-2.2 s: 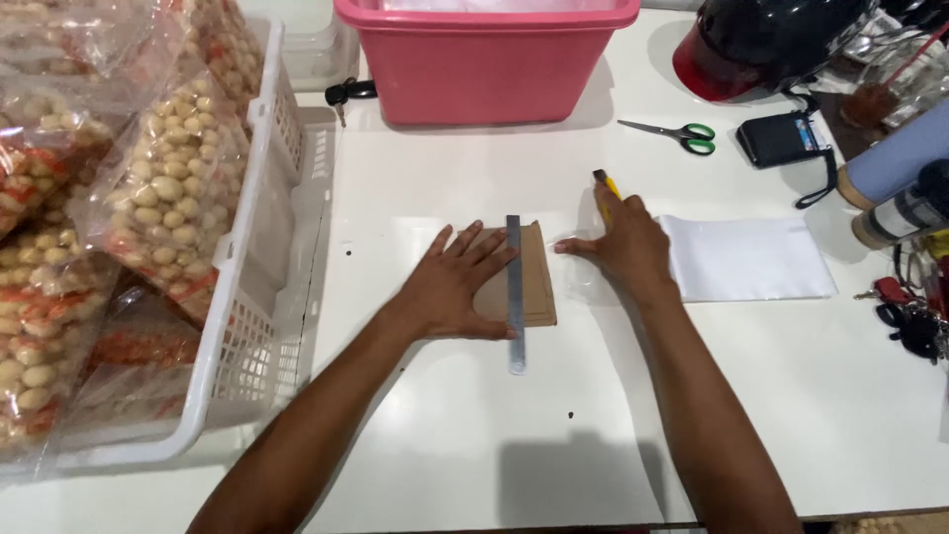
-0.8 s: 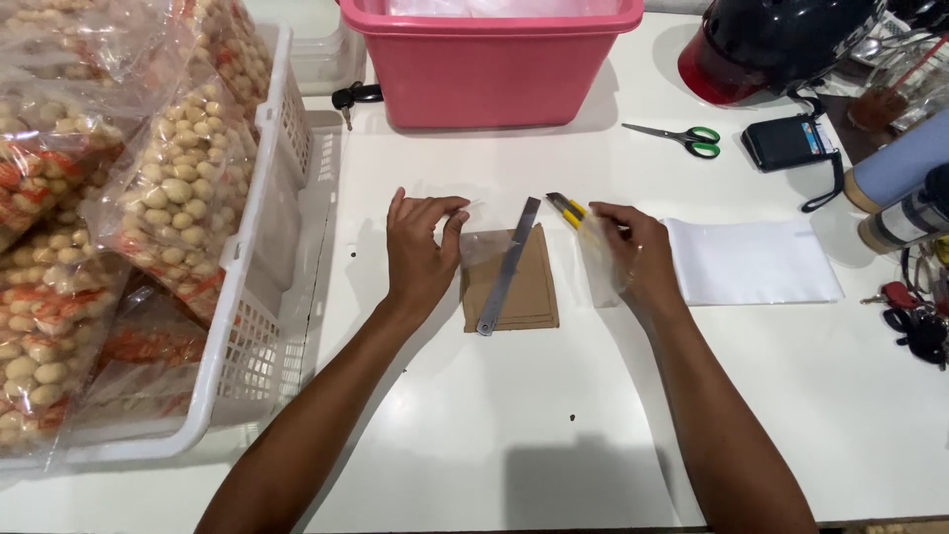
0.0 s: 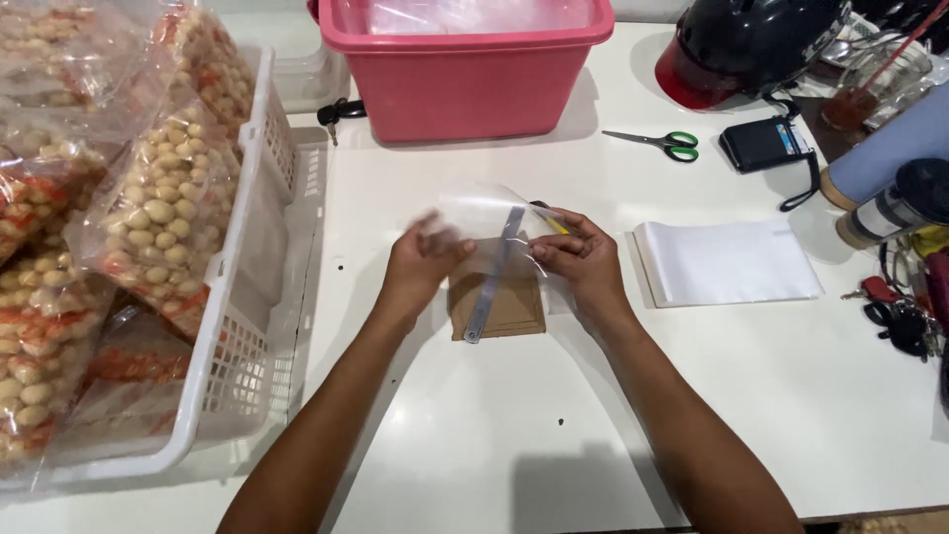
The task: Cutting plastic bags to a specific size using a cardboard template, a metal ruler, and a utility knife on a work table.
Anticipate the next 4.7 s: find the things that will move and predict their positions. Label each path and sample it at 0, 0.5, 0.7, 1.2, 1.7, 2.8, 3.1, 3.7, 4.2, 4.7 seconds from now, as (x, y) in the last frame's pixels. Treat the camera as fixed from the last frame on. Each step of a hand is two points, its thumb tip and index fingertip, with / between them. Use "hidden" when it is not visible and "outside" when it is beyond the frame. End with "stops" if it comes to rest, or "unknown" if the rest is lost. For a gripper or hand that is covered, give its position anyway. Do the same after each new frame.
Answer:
clear plastic bag: (494, 230) (487, 235) (486, 229) (479, 233) (502, 221) (503, 235) (504, 232) (510, 240) (506, 260) (516, 250)
left hand: (478, 243)/(437, 214) (457, 238)/(464, 229) (448, 233)/(457, 226) (450, 236)/(455, 234) (456, 235)/(470, 234) (472, 246)/(471, 244) (461, 233)/(463, 243) (454, 241)/(461, 247) (481, 268)/(480, 251) (454, 241)/(483, 241)
right hand: (533, 250)/(548, 213) (545, 242)/(566, 205) (554, 241)/(569, 205) (536, 246)/(531, 216) (549, 236)/(554, 236) (533, 259)/(546, 223) (540, 243)/(553, 235) (560, 236)/(564, 227) (540, 255)/(545, 220) (547, 233)/(587, 240)

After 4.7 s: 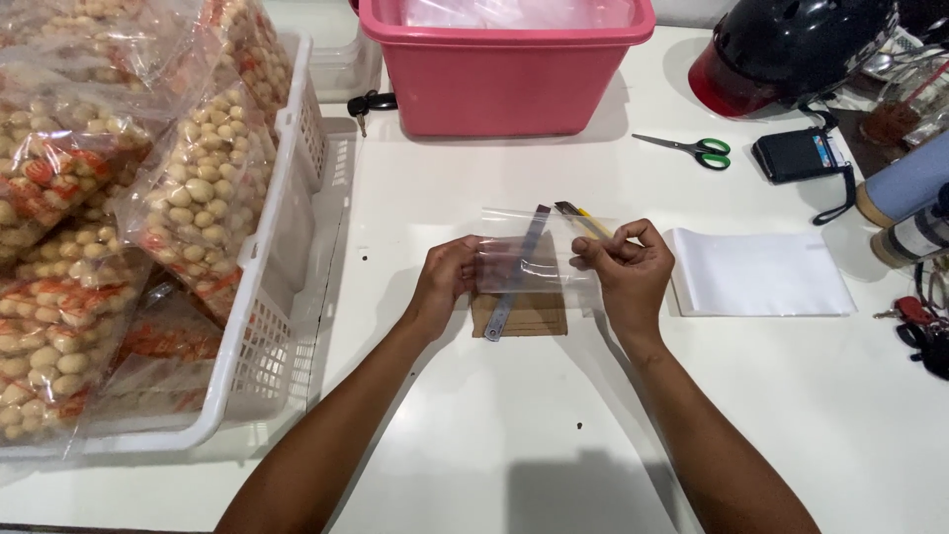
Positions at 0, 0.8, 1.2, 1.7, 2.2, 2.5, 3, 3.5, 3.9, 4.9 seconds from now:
clear plastic bag: (543, 255) (523, 253) (519, 242) (501, 278) (516, 303) (513, 282) (539, 241) (547, 225) (536, 216) (522, 2)
left hand: (479, 244)/(508, 245) (495, 246)/(498, 242) (485, 238)/(489, 237) (472, 234)/(474, 232) (502, 266)/(505, 261) (483, 240)/(483, 239) (497, 267)/(497, 255) (513, 263)/(508, 251) (508, 260)/(506, 252) (499, 260)/(497, 246)
right hand: (573, 239)/(614, 247) (568, 249)/(589, 207) (582, 237)/(590, 227) (556, 265)/(570, 221) (558, 285)/(559, 281) (550, 294)/(550, 244) (568, 245)/(569, 244) (534, 263)/(536, 259) (591, 239)/(578, 215) outside

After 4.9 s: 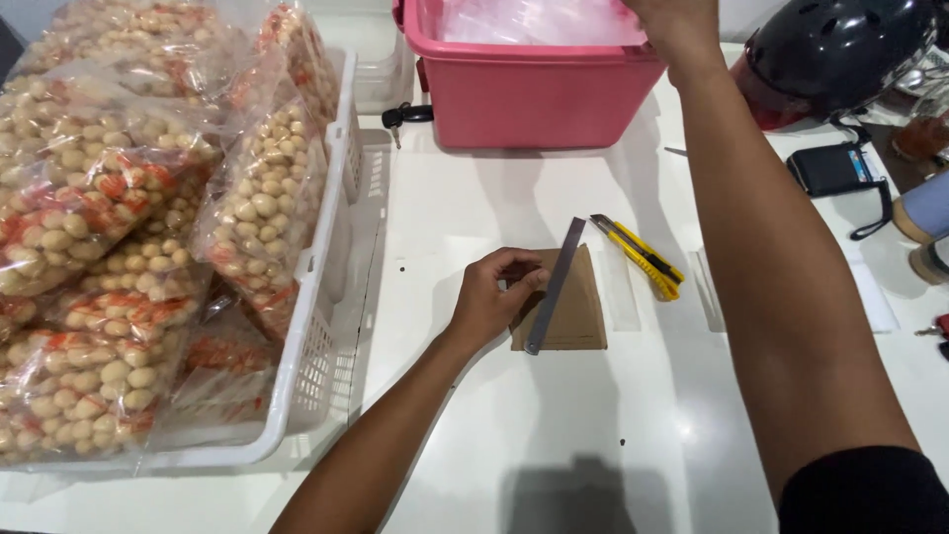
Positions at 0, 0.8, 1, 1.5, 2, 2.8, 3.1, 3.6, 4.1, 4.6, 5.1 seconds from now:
metal ruler: (555, 286) (566, 263) (567, 265) (564, 272) stops
clear plastic bag: (638, 289) (630, 294) (624, 293) (615, 291) stops
left hand: (546, 274)/(543, 260) (589, 315)/(592, 288) (591, 313)/(586, 292) (570, 306)/(569, 306) (550, 311)/(559, 309) (528, 321)/(517, 334) (569, 328)/(561, 280) (582, 327)/(578, 329) (580, 334)/(577, 337) (508, 282)/(503, 292) (548, 305)/(558, 301)
right hand: outside (611, 323)/(606, 299) (607, 325)/(605, 300) (601, 325)/(598, 294) (595, 322)/(589, 291) (595, 327)/(591, 284) (595, 326)/(591, 284) (594, 327)/(590, 283) (598, 338)/(589, 283) (603, 343)/(593, 283) (595, 325)/(590, 291)

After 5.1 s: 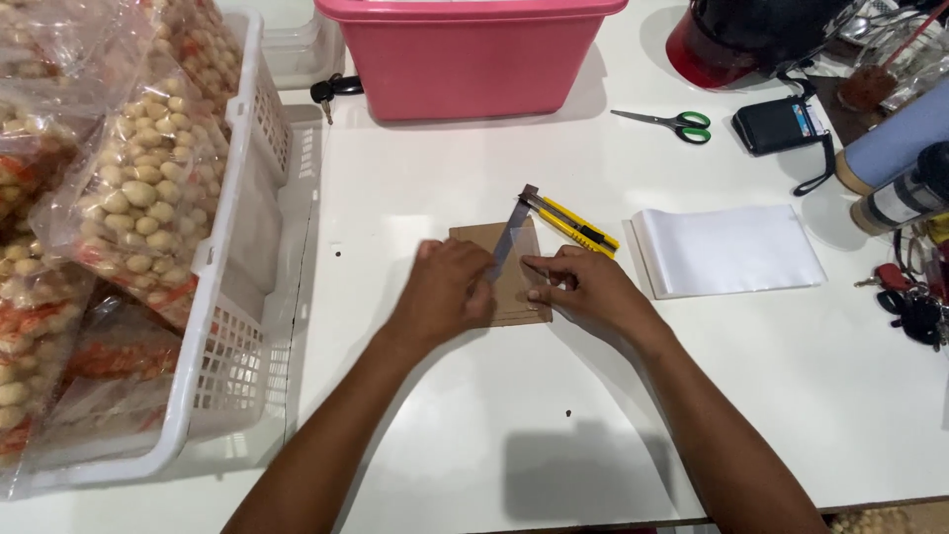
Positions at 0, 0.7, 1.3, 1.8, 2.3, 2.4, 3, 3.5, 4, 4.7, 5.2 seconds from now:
metal ruler: (501, 251) (497, 254) (485, 256) (455, 259) (435, 271) (435, 272) (422, 286) (422, 337) stops
yellow utility knife: (572, 225) (572, 225) (572, 225) (572, 225) (572, 225) (572, 225) (572, 225) (535, 224) (637, 204) (620, 201) (620, 201)
clear plastic bag: (541, 264) (537, 262) (533, 266) (525, 267) (513, 264) (515, 263) (512, 266) (518, 267) (517, 267) (515, 264) (506, 265)
stack of plastic bags: (728, 251) (728, 251) (728, 251) (728, 251) (728, 251) (728, 251) (728, 251) (728, 251) (773, 252) (729, 252) (729, 252)
left hand: (485, 280)/(496, 275) (398, 246)/(387, 253) (480, 304)/(493, 272) (472, 297)/(467, 256) (444, 291)/(450, 261) (452, 297)/(457, 245) (434, 317)/(424, 247) (512, 322)/(508, 270) (496, 310)/(492, 279) (507, 318)/(480, 252) (500, 330)/(485, 238)
right hand: (534, 297)/(529, 262) (528, 280)/(536, 270) (532, 292)/(530, 256) (530, 279)/(517, 248) (502, 295)/(493, 271) (511, 286)/(498, 263) (511, 290)/(504, 259) (532, 266)/(521, 234) (626, 236)/(624, 221) (523, 292)/(535, 240) (520, 292)/(523, 242)

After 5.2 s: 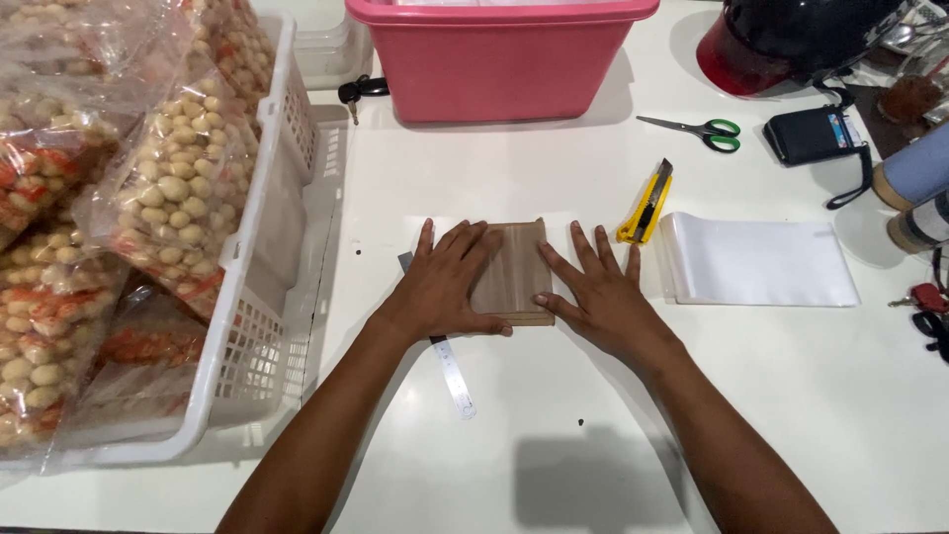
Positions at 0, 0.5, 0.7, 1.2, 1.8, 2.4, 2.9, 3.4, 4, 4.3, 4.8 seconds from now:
metal ruler: (437, 337) (437, 337) (437, 337) (436, 333) (426, 331) (429, 336) (422, 327) (417, 341) (510, 295) (509, 296) (523, 296)
clear plastic bag: (523, 267) (512, 270) (508, 271) (512, 269) (515, 267) (503, 269) (499, 266) (498, 266) (509, 261) stops
left hand: (514, 332)/(503, 239) (466, 304)/(466, 247) (459, 303)/(462, 245) (431, 334)/(423, 226) (419, 327)/(418, 287) (417, 337)/(426, 329) (413, 322)/(390, 251) (402, 329)/(387, 264) (496, 234)/(498, 226) (498, 236)/(498, 220) (506, 275)/(515, 239)
right hand: (536, 295)/(541, 245) (533, 297)/(535, 247) (526, 297)/(530, 248) (525, 298)/(531, 249) (533, 302)/(534, 269) (525, 308)/(480, 291) (525, 307)/(480, 290) (526, 305)/(478, 287) (521, 307)/(477, 278) (536, 289)/(501, 257) (526, 303)/(512, 270)

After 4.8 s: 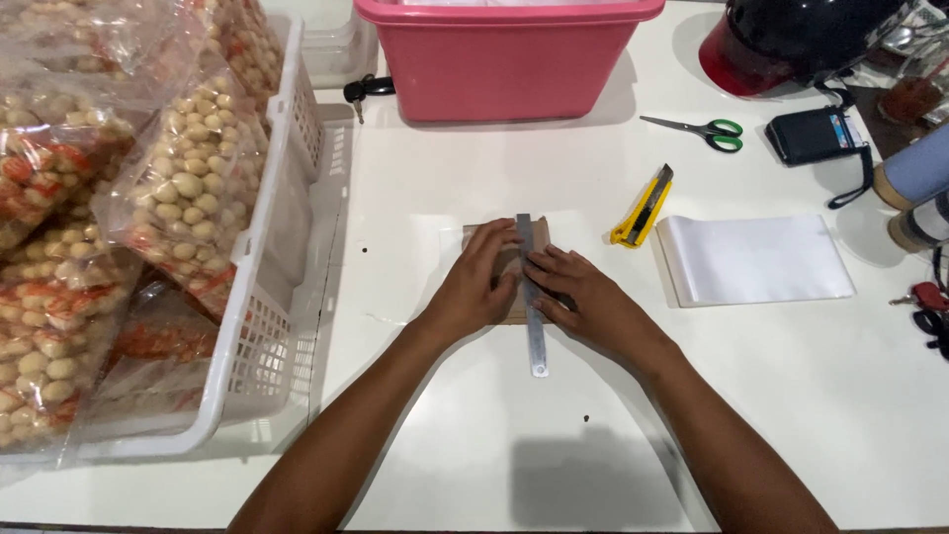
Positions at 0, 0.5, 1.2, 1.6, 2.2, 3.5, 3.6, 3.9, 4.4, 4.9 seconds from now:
yellow utility knife: (644, 206) (644, 206) (651, 206) (634, 205) (603, 219) (564, 262) (563, 263) (557, 259) (579, 359) (576, 252)
left hand: (514, 275)/(523, 239) (525, 293)/(529, 249) (544, 300)/(537, 250) (548, 308)/(538, 252) (552, 320)/(535, 248) (553, 331)/(536, 252) stops
right hand: (534, 303)/(520, 269) (538, 303)/(527, 261) (619, 224)/(616, 207) (607, 243)/(623, 249) (600, 244)/(609, 205) (569, 276)/(558, 264) (565, 273)/(557, 265) (561, 264)/(559, 258) (594, 371)/(574, 344) (583, 267)/(578, 236)

